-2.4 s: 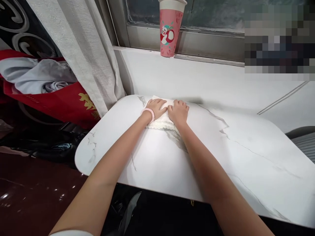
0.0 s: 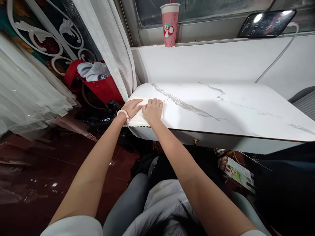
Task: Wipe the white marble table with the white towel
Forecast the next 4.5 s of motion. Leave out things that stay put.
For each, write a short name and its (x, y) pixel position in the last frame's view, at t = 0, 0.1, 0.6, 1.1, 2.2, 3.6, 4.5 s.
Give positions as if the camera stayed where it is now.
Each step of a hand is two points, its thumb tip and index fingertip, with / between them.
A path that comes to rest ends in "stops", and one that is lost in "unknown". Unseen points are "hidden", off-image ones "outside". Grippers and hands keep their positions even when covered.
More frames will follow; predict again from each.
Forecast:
white towel: (141, 113) (142, 115) (162, 114) (168, 104) (170, 87) (197, 115) (216, 104)
left hand: (141, 105)/(143, 101) (142, 107)/(144, 102) (162, 105)/(163, 100) (169, 95)/(168, 92) (170, 81)/(169, 79) (196, 104)/(194, 100) (218, 94)/(213, 91)
right hand: (146, 104)/(150, 102) (148, 106)/(152, 104) (169, 105)/(170, 103) (174, 94)/(174, 94) (175, 79)/(175, 80) (204, 104)/(202, 101) (224, 95)/(221, 91)

